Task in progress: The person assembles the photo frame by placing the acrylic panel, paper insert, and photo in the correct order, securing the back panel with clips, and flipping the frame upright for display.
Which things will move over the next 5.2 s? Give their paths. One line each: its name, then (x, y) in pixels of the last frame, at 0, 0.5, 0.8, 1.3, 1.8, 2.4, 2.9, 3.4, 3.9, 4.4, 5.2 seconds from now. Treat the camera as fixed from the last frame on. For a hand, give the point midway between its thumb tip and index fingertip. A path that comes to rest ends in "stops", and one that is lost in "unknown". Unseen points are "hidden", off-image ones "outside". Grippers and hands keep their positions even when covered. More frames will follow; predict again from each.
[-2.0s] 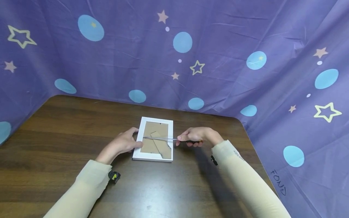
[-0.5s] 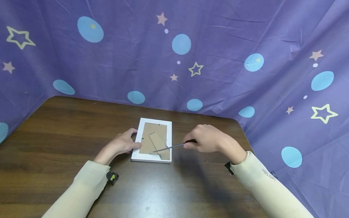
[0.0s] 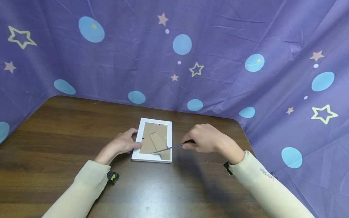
screwdriver with black and yellow handle: (180, 145) (179, 145) (179, 144) (174, 142) (159, 143) (156, 136) (155, 132) (154, 128) (154, 127) (159, 127) (166, 130)
right hand: (179, 147) (178, 147) (177, 146) (177, 143) (161, 134) (156, 125) (152, 119) (151, 119) (150, 117) (156, 121) (165, 123)

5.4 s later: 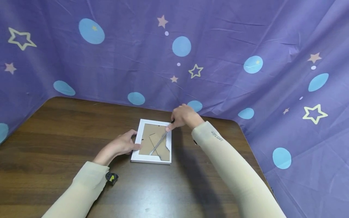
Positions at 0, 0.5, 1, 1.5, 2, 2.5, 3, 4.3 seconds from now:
screwdriver with black and yellow handle: (167, 131) (170, 133) (172, 136) (170, 133) (173, 136) (174, 136) (189, 134) (194, 143)
right hand: (166, 125) (172, 132) (175, 136) (171, 130) (177, 135) (177, 135) (191, 134) (195, 146)

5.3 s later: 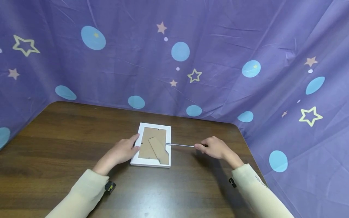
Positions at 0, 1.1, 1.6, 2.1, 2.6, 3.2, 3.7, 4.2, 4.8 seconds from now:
screwdriver with black and yellow handle: (194, 147) (193, 145) (193, 145) (192, 144) (194, 145) (193, 144) (191, 140) (190, 139) (192, 142)
right hand: (194, 149) (194, 148) (194, 148) (193, 147) (194, 147) (194, 146) (190, 140) (190, 140) (193, 145)

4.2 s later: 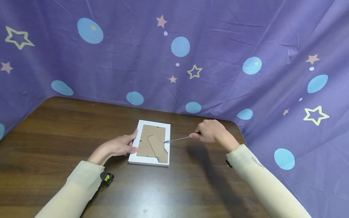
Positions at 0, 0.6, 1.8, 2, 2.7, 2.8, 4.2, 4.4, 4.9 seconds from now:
white photo frame: (152, 142) (152, 142) (158, 148) (154, 143) stops
screwdriver with black and yellow handle: (190, 137) (191, 141) hidden hidden (186, 139) (186, 142) (192, 145) (191, 143) (188, 139)

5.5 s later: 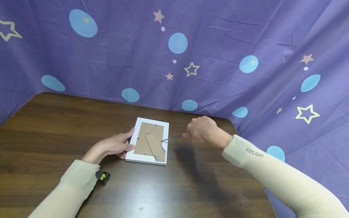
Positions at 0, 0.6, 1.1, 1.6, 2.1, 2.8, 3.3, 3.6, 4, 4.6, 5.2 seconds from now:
white photo frame: (149, 140) (150, 140) (151, 141) (151, 140) (151, 140) (151, 141) (151, 141) (151, 140) (152, 140) (153, 136) (155, 132)
screwdriver with black and yellow handle: (184, 136) (198, 136) (202, 136) (201, 139) (202, 141) (208, 143) stops
left hand: (130, 138) (130, 139) (131, 139) (130, 139) (130, 138) (130, 144) (129, 150) (129, 150) (130, 149) (133, 144) (137, 135)
right hand: (185, 136) (193, 139) (195, 140) (196, 142) (196, 145) (191, 134) (170, 141) (162, 145) stops

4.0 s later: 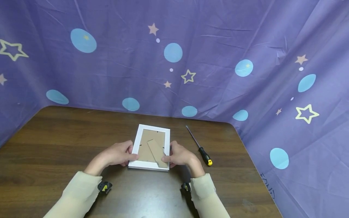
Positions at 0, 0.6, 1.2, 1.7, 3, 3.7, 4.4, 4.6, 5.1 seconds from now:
white photo frame: (152, 147) (153, 142) (155, 139) (156, 136) (153, 132) (160, 130) (164, 137) (164, 139) (162, 142)
left hand: (130, 156) (133, 151) (137, 142) (139, 138) (143, 138) (153, 148) (158, 159) (159, 161) (160, 164)
right hand: (161, 154) (161, 153) (160, 152) (159, 149) (170, 129) (174, 126) (172, 126) (170, 128) (171, 132)

